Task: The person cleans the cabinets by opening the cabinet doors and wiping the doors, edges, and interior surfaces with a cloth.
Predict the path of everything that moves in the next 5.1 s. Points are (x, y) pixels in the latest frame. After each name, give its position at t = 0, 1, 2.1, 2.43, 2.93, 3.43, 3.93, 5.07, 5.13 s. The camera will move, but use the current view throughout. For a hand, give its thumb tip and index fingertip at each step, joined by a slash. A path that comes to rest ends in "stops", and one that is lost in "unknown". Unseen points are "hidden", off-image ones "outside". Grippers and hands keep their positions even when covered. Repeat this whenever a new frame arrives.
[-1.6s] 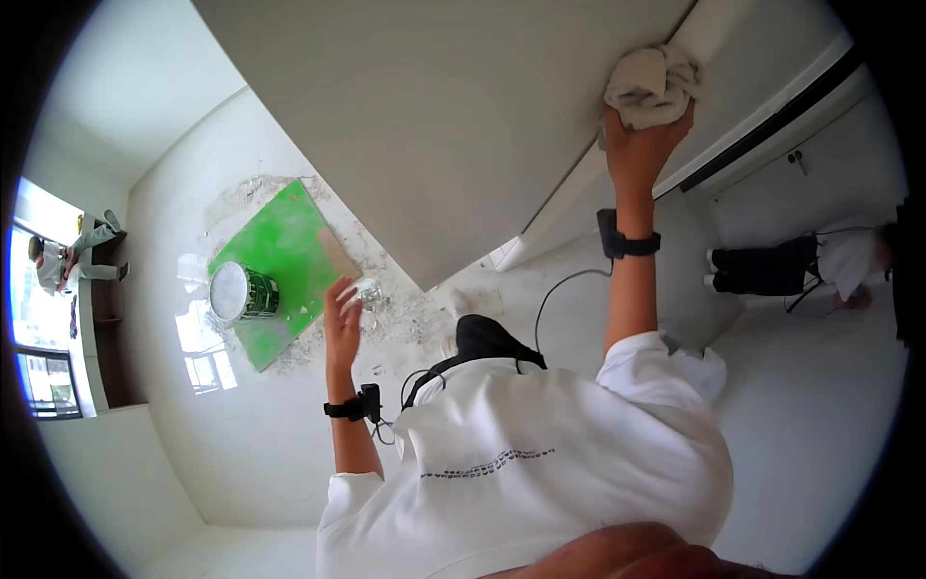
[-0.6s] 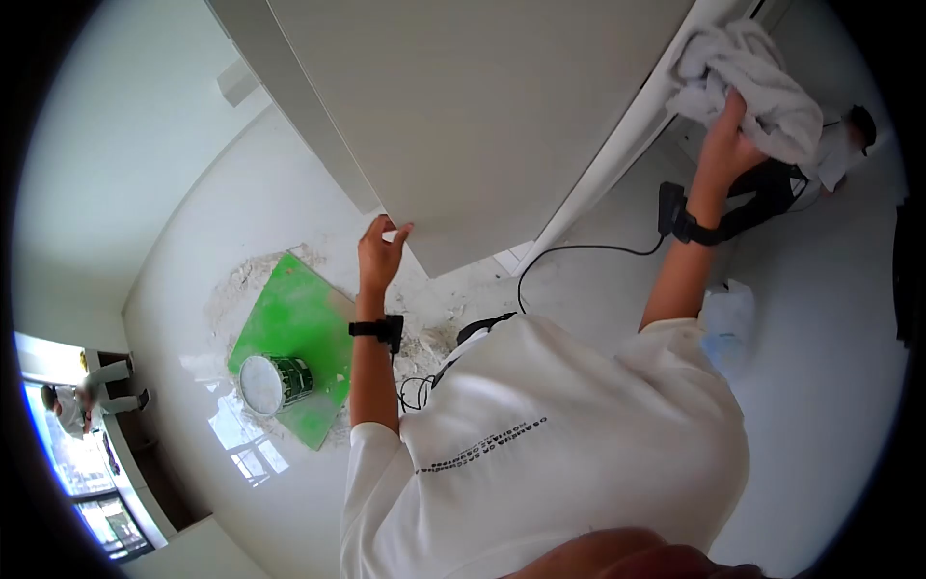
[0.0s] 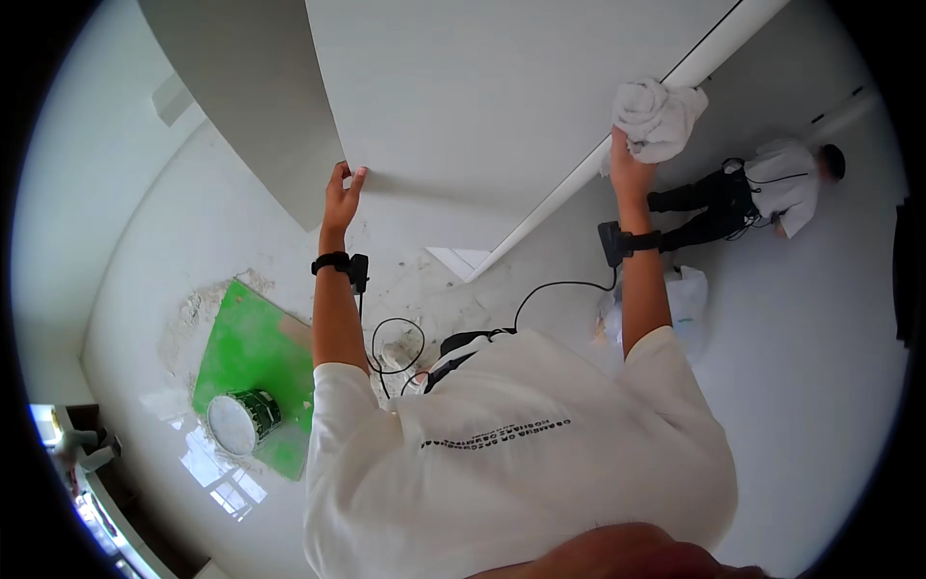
white cloth: (657, 117) (762, 28) hidden hidden hidden hidden (497, 384) (490, 263) (480, 265)
tall white cabinet door: (485, 109) (492, 45) hidden hidden hidden hidden (519, 100) (547, 140) (550, 142)
left hand: (362, 167)/(357, 167) outside unknown
right hand: (614, 124)/(624, 110) (727, 12)/(740, 6) unknown

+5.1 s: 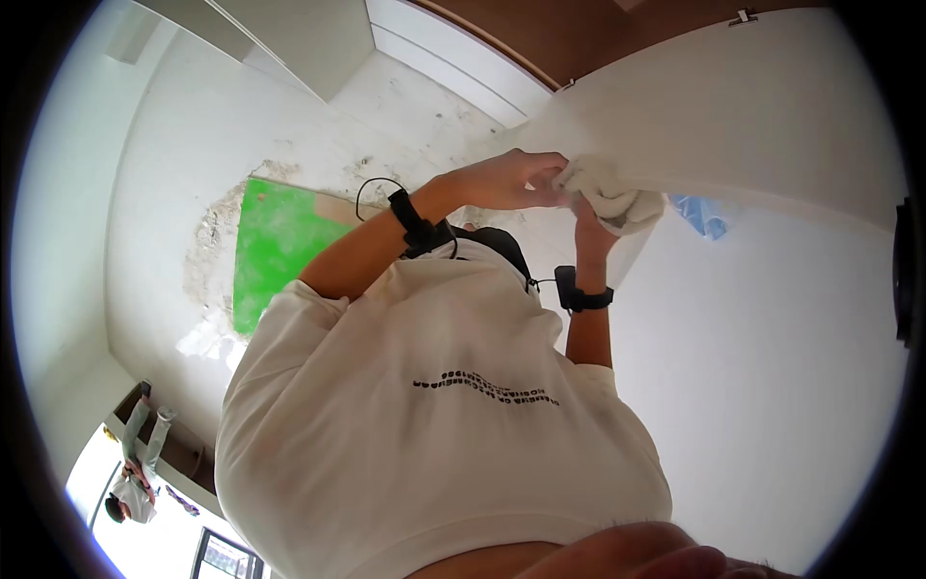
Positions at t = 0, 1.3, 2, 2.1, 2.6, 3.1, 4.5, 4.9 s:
white cloth: (613, 193) (710, 226) (679, 217) (659, 212) (650, 238) (541, 249) (223, 8) outside
tall white cabinet door: (738, 116) (788, 222) (769, 194) (761, 186) (714, 175) (686, 155) (521, 43) (521, 43)
tall white cabinet door: (308, 38) (308, 38) (308, 38) (308, 38) (308, 38) (308, 38) outside hidden
left hand: (562, 207)/(567, 182) (706, 221)/(727, 179) (677, 220)/(688, 199) (664, 214)/(670, 194) (645, 238)/(647, 233) (531, 276)/(536, 250) (192, 26)/(206, 15) outside
right hand: (584, 189)/(612, 171) (733, 343)/(755, 298) (650, 231)/(697, 212) (636, 216)/(672, 203) (649, 235)/(664, 230) (559, 227)/(559, 225) (236, 8)/outside unknown

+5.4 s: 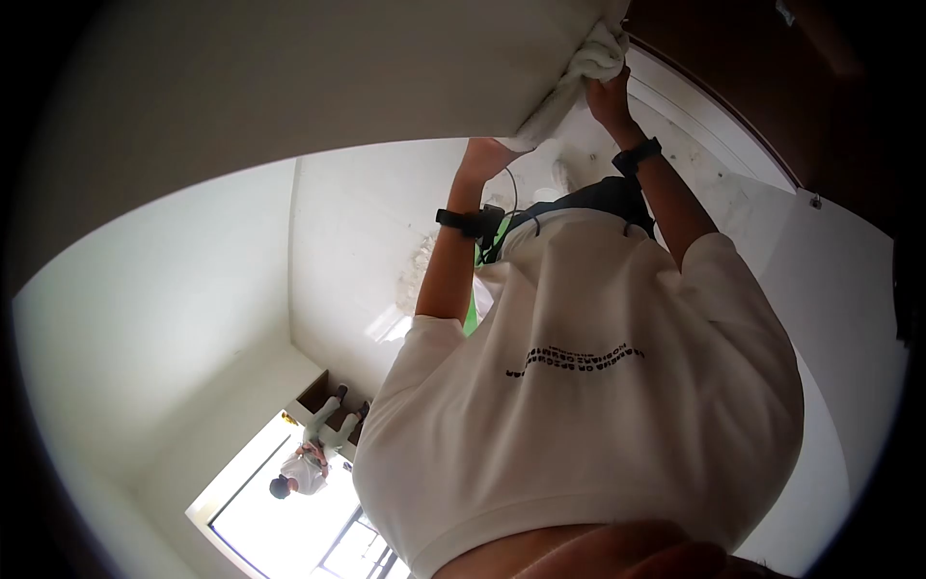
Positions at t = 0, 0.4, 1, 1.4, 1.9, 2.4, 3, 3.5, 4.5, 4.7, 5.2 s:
white cloth: (576, 84) (540, 123) (553, 156) (583, 79) (574, 92) (533, 152) (551, 87) (467, 192) (273, 4) outside (242, 37)
tall white cabinet door: (333, 72) (345, 66) (526, 48) (438, 8) (358, 5) outside hidden outside hidden hidden hidden
left hand: (541, 139)/(531, 105) (531, 151)/(515, 120) (512, 134)/(509, 93) (530, 148)/(520, 95) (543, 155)/(534, 124) (522, 145)/(488, 113) (483, 158)/(445, 112) (456, 193)/(462, 164) (232, 94)/(222, 93) (227, 87)/(222, 86) (240, 77)/(241, 76)
right hand: (583, 62)/(577, 49) (555, 114)/(559, 101) (568, 168)/(581, 142) (609, 29)/outside (600, 50)/(616, 31) (558, 133)/(556, 123) (608, 72)/(621, 6) (472, 219)/(485, 183) outside outside (252, 27)/(230, 30)

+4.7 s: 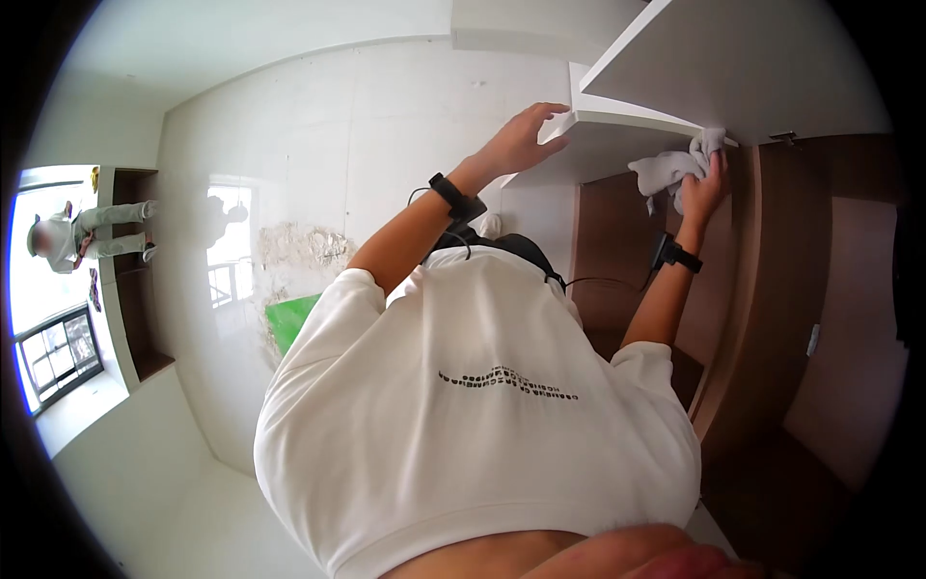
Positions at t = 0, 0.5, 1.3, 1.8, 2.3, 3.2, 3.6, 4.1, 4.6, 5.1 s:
white cloth: (677, 166) (638, 171) (718, 154) (698, 192) (691, 216) (673, 216) (672, 208) (614, 201) (592, 140) (587, 135)
short white cabinet door: (600, 148) (594, 192) (639, 193) (665, 174) (610, 215) (597, 207) (616, 189) (660, 163) (660, 151) (647, 159)
left hand: (567, 141)/(565, 111) (584, 187)/(582, 173) (617, 260)/(651, 217) (624, 261)/(696, 210) (632, 267)/(694, 214) (683, 208)/(694, 200) (684, 198)/(678, 191) (641, 163)/(614, 175) (611, 118)/(627, 116) (609, 114)/(614, 115)
right hand: (696, 173)/(712, 145) (647, 189)/(657, 157) (708, 177)/(718, 153) (684, 220)/(679, 196) (705, 210)/(697, 193) (684, 188)/(692, 178) (690, 202)/(692, 179) (640, 201)/(646, 165) (616, 155)/(627, 112) (595, 155)/(633, 123)

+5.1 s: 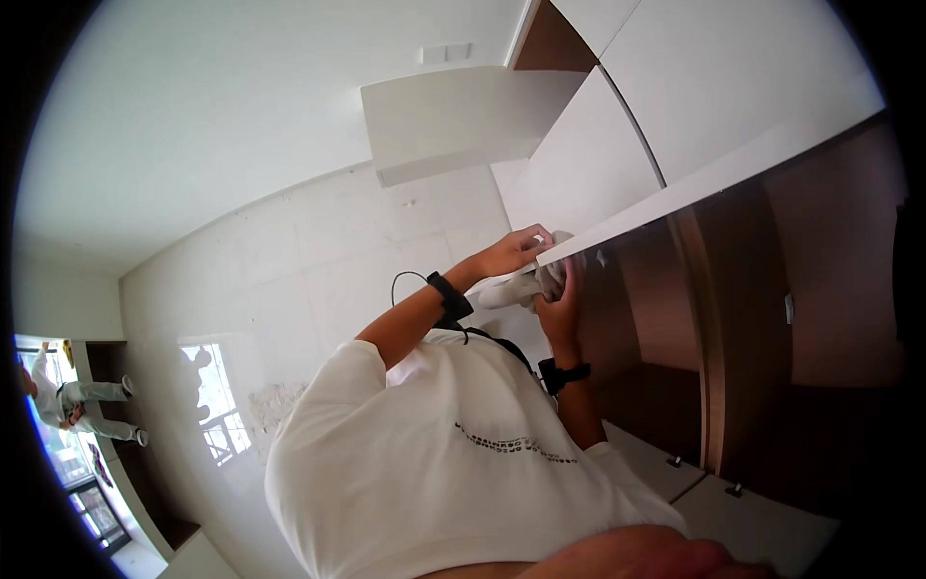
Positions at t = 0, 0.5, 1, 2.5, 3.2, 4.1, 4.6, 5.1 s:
white cloth: (532, 278) (532, 290) (490, 313) (564, 242) (548, 274) (544, 316) (538, 314) (546, 275)
short white cabinet door: (582, 249) (580, 240) (558, 246) (579, 192) (557, 211) (534, 173) (583, 165) (626, 164)
left hand: (545, 252)/(548, 250) (544, 256)/(528, 264) (482, 297)/(494, 289) (535, 231)/(531, 203) (529, 258)/(550, 210) (500, 223)/(527, 222) (522, 236)/(558, 240) (549, 246)/(597, 259)
right hand: (543, 290)/(566, 255) (549, 303)/(561, 277) (504, 331)/(504, 302) (560, 233)/(602, 226) (561, 252)/(576, 248) (605, 302)/(605, 304) (581, 311)/(580, 312) (560, 270)/(576, 279)

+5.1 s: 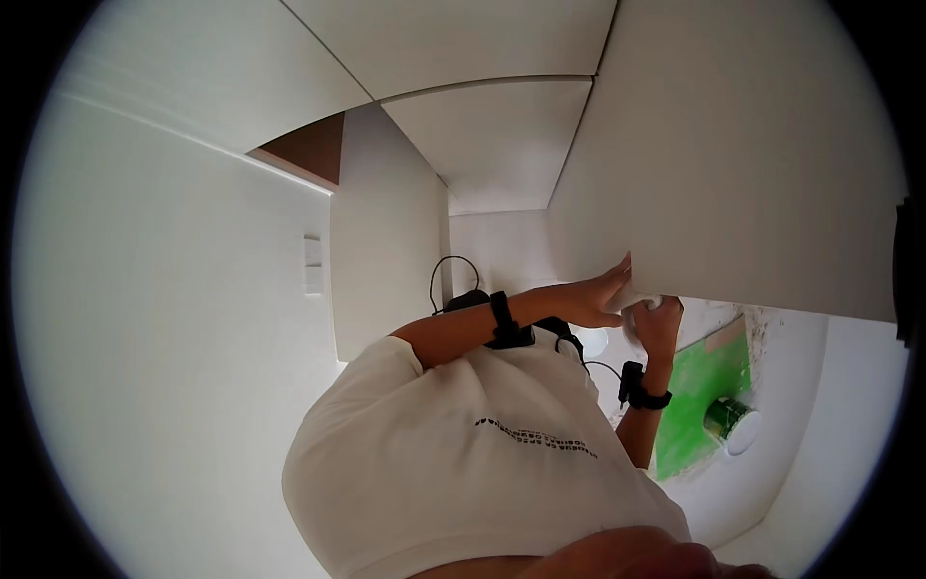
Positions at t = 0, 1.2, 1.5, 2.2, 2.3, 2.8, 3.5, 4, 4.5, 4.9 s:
white cloth: (638, 311) (512, 128) (522, 103) (493, 127) (495, 128) (499, 156) (552, 205) (551, 220) (552, 209) (545, 203)
short white cabinet door: (586, 210) (551, 203) (551, 203) (551, 203) (551, 203) (551, 203) (551, 203) (551, 203) hidden hidden
short white cabinet door: (492, 142) (483, 140) (480, 141) (467, 150) (467, 150) (471, 161) (568, 144) (582, 145) (577, 129) (569, 126)
left hand: (626, 321)/(652, 263) (411, 149)/(399, 130) (407, 125)/(387, 108) (409, 126)/(390, 117) (410, 127)/(392, 119) (404, 170)/(392, 158) (476, 302)/(504, 287) (528, 188)/(548, 174) (557, 180)/(545, 180) (542, 194)/(557, 191)
right hand: (638, 294)/(650, 274) (508, 133)/(529, 105) (515, 119)/(529, 81) (489, 144)/(490, 90) (489, 143)/(491, 91) (502, 177)/(511, 123) (502, 241)/(507, 213) (506, 237)/(531, 213) (517, 222)/(575, 213) (522, 226)/(572, 223)

